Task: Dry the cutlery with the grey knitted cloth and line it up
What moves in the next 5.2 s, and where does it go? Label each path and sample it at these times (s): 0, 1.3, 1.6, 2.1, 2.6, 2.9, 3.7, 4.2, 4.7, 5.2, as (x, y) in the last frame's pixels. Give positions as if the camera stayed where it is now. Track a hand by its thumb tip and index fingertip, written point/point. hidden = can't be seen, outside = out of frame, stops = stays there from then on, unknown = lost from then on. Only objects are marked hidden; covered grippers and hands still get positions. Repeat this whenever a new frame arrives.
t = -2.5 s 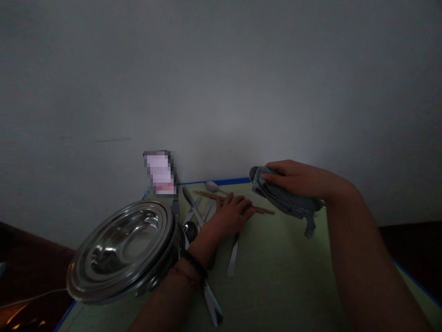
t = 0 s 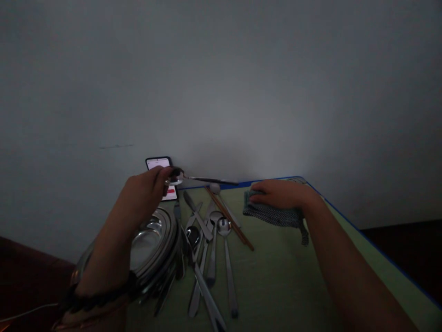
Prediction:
grey knitted cloth: (273, 212) (233, 212) stops
steel spoon: (197, 179) (306, 190) (306, 188) (303, 188) (303, 191) (301, 191) (299, 191) (307, 190) stops
left hand: (172, 173)/(175, 180) (278, 196)/(275, 188) (281, 199)/(274, 189) (282, 198)/(274, 189) (282, 198)/(274, 188) (282, 199)/(275, 189) (282, 198)/(276, 190) (285, 184)/(290, 178) stops
right hand: (246, 200)/(251, 204) (303, 186)/(294, 182) (306, 187)/(299, 185) (303, 186)/(301, 185) (300, 191)/(298, 187) (299, 194)/(298, 192) (302, 190)/(297, 192) (309, 205)/(308, 203) (311, 203)/(304, 200) (311, 206)/(304, 201)

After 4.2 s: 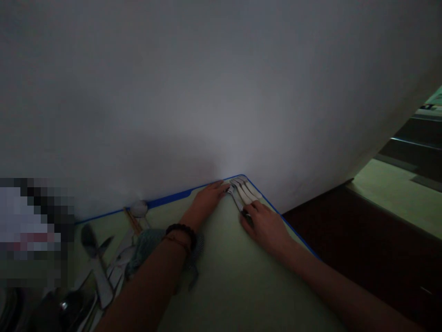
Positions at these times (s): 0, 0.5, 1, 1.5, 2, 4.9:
grey knitted cloth: (148, 249) (148, 249) (148, 249) (148, 249) (148, 249) (166, 239)
steel spoon: (238, 203) (241, 201) (239, 201) (237, 201) (237, 200) (138, 268)
right hand: (243, 217)/(244, 213) (246, 213)/(242, 208) (246, 217)/(241, 210) (245, 213)/(240, 207) (245, 214)/(241, 207) (177, 240)/(174, 235)

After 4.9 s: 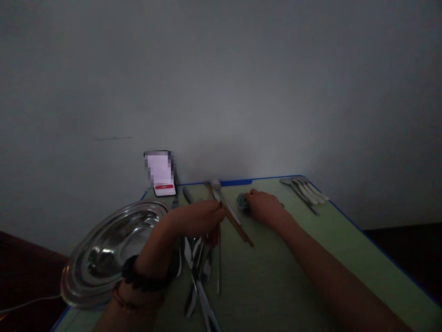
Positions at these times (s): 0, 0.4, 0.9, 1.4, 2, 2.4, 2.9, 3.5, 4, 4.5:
grey knitted cloth: (244, 203) (246, 175) (245, 178) (244, 178) (244, 189) (252, 161) (244, 167) (259, 211) (262, 243) (269, 157)
steel spoon: hidden (202, 211) (214, 202) (212, 195) (226, 191) (228, 176) (232, 188) (225, 199) (227, 220) (238, 180)
right hand: (252, 206)/(247, 203) (266, 166)/(256, 168) (257, 164)/(247, 163) (249, 169)/(240, 167) (236, 191)/(235, 188) (252, 160)/(249, 163) (243, 163)/(240, 160) (259, 205)/(245, 203) (255, 236)/(248, 233) (264, 155)/(262, 154)

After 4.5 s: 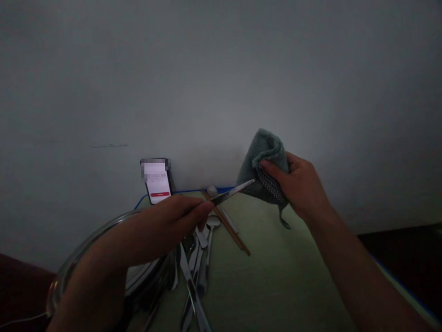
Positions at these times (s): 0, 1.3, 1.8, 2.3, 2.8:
grey knitted cloth: (264, 168) (275, 160) (270, 170) (249, 224) (275, 227)
steel spoon: (235, 190) (255, 193) (270, 184) (232, 196) (222, 200)
left hand: (214, 209)/(206, 229) (230, 230)/(236, 246) (227, 206)/(222, 221) (231, 202)/(213, 214) (195, 199)/(194, 210)
right hand: (260, 166)/(258, 164) (280, 151)/(273, 151) (269, 156)/(263, 165) (240, 204)/(239, 216) (261, 213)/(262, 221)

